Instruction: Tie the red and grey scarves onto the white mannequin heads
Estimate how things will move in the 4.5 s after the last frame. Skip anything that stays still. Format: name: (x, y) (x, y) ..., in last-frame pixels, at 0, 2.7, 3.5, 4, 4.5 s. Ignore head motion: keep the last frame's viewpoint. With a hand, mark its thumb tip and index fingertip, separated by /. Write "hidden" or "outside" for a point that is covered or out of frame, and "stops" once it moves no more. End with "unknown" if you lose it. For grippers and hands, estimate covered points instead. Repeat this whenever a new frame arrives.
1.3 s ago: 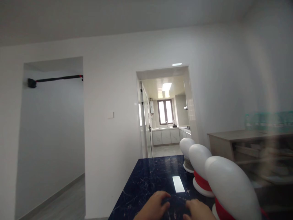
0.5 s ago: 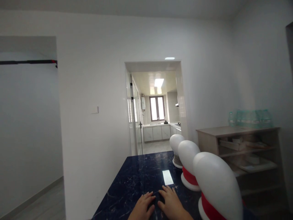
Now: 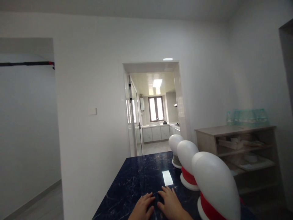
white mannequin head: (215, 185) hidden hidden (166, 117) (158, 166)
red knit scarf: (208, 208) hidden hidden (171, 161) (157, 202)
left hand: (152, 209)/(155, 198) (152, 204)/(155, 200) (153, 207)/(156, 202) (154, 204)/(157, 201) (150, 194)/(152, 189)

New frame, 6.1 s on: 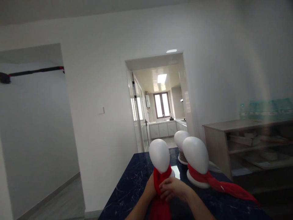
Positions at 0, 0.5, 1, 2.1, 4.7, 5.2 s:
white mannequin head: (160, 158) (162, 158) (165, 158) (164, 161) (134, 155) (133, 155)
red knit scarf: (160, 193) (162, 190) (158, 191) (156, 187) (163, 190) (163, 190)
right hand: (162, 187)/(162, 187) (164, 174)/(165, 180) (173, 172)/(173, 175) (170, 178)/(171, 175) (176, 191)/(177, 193) (173, 187)/(172, 190)

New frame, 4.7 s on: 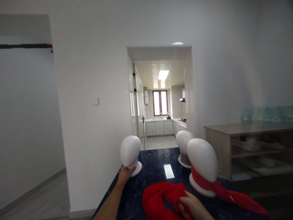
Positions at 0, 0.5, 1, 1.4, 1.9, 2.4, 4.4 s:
white mannequin head: (202, 163) (202, 163) (202, 163) (202, 163) (202, 163) (202, 163) (189, 179)
red knit scarf: (164, 199) (167, 202) (201, 218) (190, 215) (163, 194) (150, 185) outside
light red silky scarf: (223, 192) (223, 192) (223, 192) (223, 192) (223, 192) (223, 192) outside
left hand: (134, 167)/(129, 163) (155, 195)/(145, 175) (195, 181)/(190, 163) (174, 172)/(174, 179) unknown
right hand: (180, 201)/(180, 203) (177, 196)/(176, 200) (171, 142)/(174, 145) (180, 151)/(181, 157) (183, 197)/(184, 206) (183, 196)/(184, 205) (202, 202)/(211, 209)

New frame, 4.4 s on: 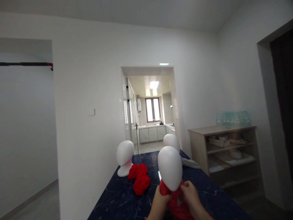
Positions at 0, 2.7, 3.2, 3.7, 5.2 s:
white mannequin head: (170, 169) (114, 173) stops
light red silky scarf: (176, 202) (144, 177) (145, 176) (143, 169) (142, 170)
left hand: (172, 196)/(166, 187) (113, 199)/(107, 191) (145, 196)/(145, 184) (142, 182)/(144, 175) (157, 199)/(157, 187)

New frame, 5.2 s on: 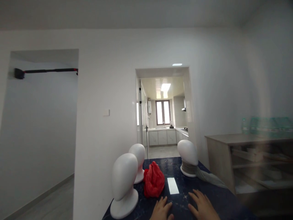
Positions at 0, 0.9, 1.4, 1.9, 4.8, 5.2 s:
white mannequin head: (188, 156) (188, 156) (188, 156) (188, 156) (171, 173) (172, 171)
grey scarf: (200, 173) (200, 173) (200, 173) (200, 173) outside outside
left hand: (172, 219)/(171, 202) (169, 209)/(167, 193) (167, 204)/(165, 189) unknown
right hand: (190, 206)/(189, 195) (188, 199)/(190, 184) (188, 200)/(190, 185) (199, 185)/(199, 175) (197, 193)/(192, 199) outside/(204, 208)

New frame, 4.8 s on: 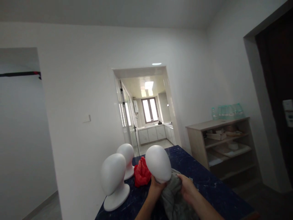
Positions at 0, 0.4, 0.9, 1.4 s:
white mannequin head: (158, 164) (158, 162) (157, 152) (165, 159)
grey scarf: (174, 196) (181, 194) (176, 172) (187, 171)
left hand: (167, 182)/(156, 170) (167, 182)/(157, 167) (164, 169)/(160, 158) (163, 180)/(161, 163)
right hand: (176, 173)/(173, 178) (184, 188)/(180, 182) (188, 162)/(181, 156) (199, 158)/(195, 155)

